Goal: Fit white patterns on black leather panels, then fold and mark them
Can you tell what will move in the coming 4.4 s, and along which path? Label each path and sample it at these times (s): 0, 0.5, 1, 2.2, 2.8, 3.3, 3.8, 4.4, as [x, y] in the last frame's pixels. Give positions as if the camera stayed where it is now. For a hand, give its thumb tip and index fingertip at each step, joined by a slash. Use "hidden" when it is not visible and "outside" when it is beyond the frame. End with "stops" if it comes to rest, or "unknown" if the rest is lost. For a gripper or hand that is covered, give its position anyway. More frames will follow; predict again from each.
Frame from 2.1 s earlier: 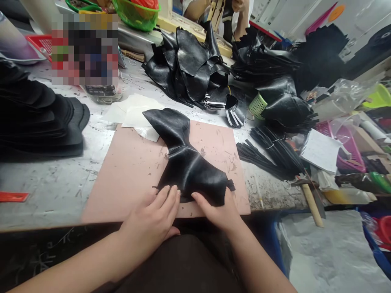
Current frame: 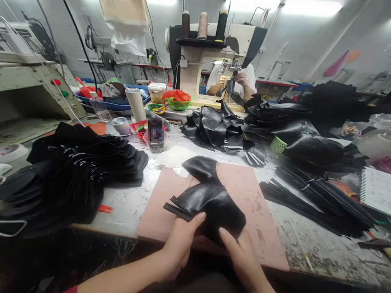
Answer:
black leather boot panel: [208, 198] [212, 195] [210, 192] [210, 193] [211, 193] [210, 193] [211, 192] [218, 190]
black zipper: [194, 221] [202, 224] [205, 224] [207, 227] [209, 228] [207, 226] [208, 222] [222, 225]
left hand: [206, 211]/[203, 202] [212, 217]/[210, 212] [218, 221]/[216, 223] [223, 229]/[216, 232] [229, 232]/[224, 230] [223, 228]/[219, 242] unknown
right hand: [218, 224]/[217, 215] [224, 222]/[221, 207] [221, 222]/[221, 206] [227, 227]/[226, 231] [229, 229]/[229, 241] [229, 230]/[234, 248] [230, 239]/[236, 232] [253, 227]/[254, 227]

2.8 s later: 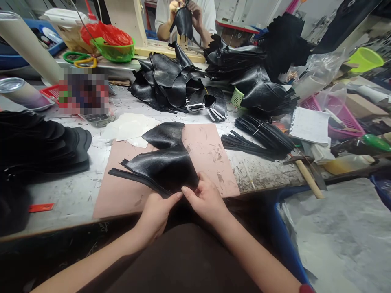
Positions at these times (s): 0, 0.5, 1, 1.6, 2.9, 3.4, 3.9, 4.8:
black leather boot panel: [166, 161] [166, 161] [165, 160] [176, 156] stops
black zipper: [166, 195] [166, 192] [164, 189] [182, 187] [187, 186] stops
thin white marking pen: [248, 173] [248, 173] [248, 173] [248, 173] [217, 189] stops
left hand: [185, 191]/[182, 190] [181, 189]/[178, 202] unknown
right hand: [186, 188]/[187, 198] [187, 189]/[191, 202] [186, 196]/[193, 188] [209, 179]/[210, 179] [202, 186]/[197, 188] stops

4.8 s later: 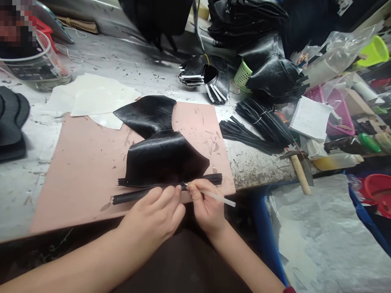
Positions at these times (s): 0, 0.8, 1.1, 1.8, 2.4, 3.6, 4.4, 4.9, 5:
black leather boot panel: [162, 146] [162, 146] [162, 146] [162, 146] [162, 146] [162, 146] [162, 146] [155, 161] [158, 162]
black zipper: [173, 186] [173, 186] [173, 186] [173, 186] [173, 186] [173, 186] [182, 195] [180, 208] [180, 208]
left hand: [175, 206]/[173, 208] [176, 206]/[174, 207] [176, 206]/[174, 207] [175, 206]/[173, 208] [174, 206]/[174, 207] [175, 207]/[174, 208] [175, 223]/[180, 209] [106, 204]/[104, 207] [107, 193]/[105, 182]
right hand: [195, 187]/[188, 191] [194, 188]/[188, 192] [194, 188]/[188, 193] [194, 191]/[190, 190] [193, 192]/[191, 192] [194, 192]/[191, 191] [242, 166]/[245, 167] [145, 222]/[129, 213] [142, 223]/[126, 215]

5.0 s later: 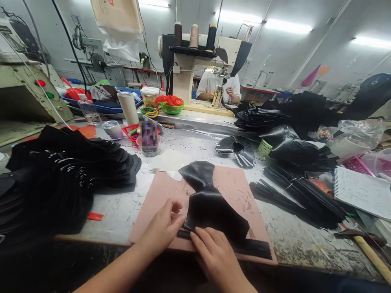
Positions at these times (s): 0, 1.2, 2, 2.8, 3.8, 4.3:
black leather boot panel: [211, 203] [222, 231] [216, 220] [215, 259] [207, 258] [211, 255]
narrow black tape strip: hidden outside [155, 198] [230, 221] [231, 217] [232, 215]
left hand: [185, 216]/[182, 209] [220, 256]/[216, 228] [130, 191]/[122, 182] [213, 229]/[211, 221] [208, 230]/[207, 225] [206, 223]/[203, 220]
right hand: [202, 247]/[192, 237] [325, 257]/[332, 258] [200, 179]/[190, 175] [211, 237]/[213, 244] [207, 235]/[211, 246] [212, 230]/[217, 242]

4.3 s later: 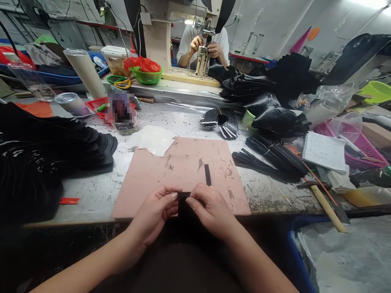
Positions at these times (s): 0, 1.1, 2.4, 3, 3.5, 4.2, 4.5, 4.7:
black leather boot panel: [189, 220] [187, 221] [193, 223] [193, 228] [198, 230] [201, 229] [206, 225] [208, 225]
narrow black tape strip: [208, 182] [209, 180] [211, 181] [210, 184] [215, 184] [222, 186] [210, 203] [212, 204]
left hand: [182, 193]/[180, 191] [187, 197]/[184, 192] [183, 210]/[186, 215] [182, 216]/[195, 220] [195, 216]/[195, 218] [205, 216]/[201, 218] [205, 214]/[203, 215] [207, 214]/[206, 214]
right hand: [189, 198]/[193, 208] [191, 198]/[196, 208] [200, 208]/[205, 213] [201, 209]/[206, 217] [208, 208]/[208, 213] [209, 208]/[207, 212] [219, 204]/[223, 212] [221, 205]/[224, 213]

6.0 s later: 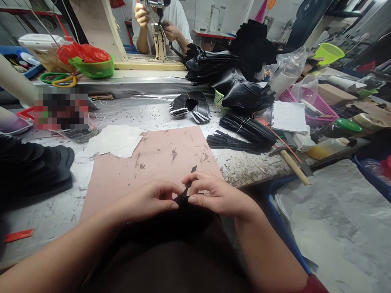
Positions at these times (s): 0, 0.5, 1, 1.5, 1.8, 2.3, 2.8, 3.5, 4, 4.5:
narrow black tape strip: [187, 187] [188, 187] [188, 187] [186, 185] [184, 181] [184, 187] [179, 183] [185, 188] [185, 186] [187, 180]
left hand: [178, 205]/[185, 201] [179, 203]/[184, 199] [186, 200]/[183, 202] [182, 194]/[181, 198] [181, 195]/[182, 198] [179, 197]/[179, 201] [181, 195]/[181, 199] [181, 196]/[182, 198] [180, 195]/[182, 198] [183, 191]/[180, 198]
right hand: [189, 200]/[192, 206] [190, 194]/[196, 201] [189, 194]/[194, 201] [190, 193]/[193, 199] [188, 197]/[193, 201] [189, 191]/[195, 195] [186, 195]/[192, 199] [189, 197]/[193, 198] [188, 192]/[194, 196] [184, 189]/[191, 194]

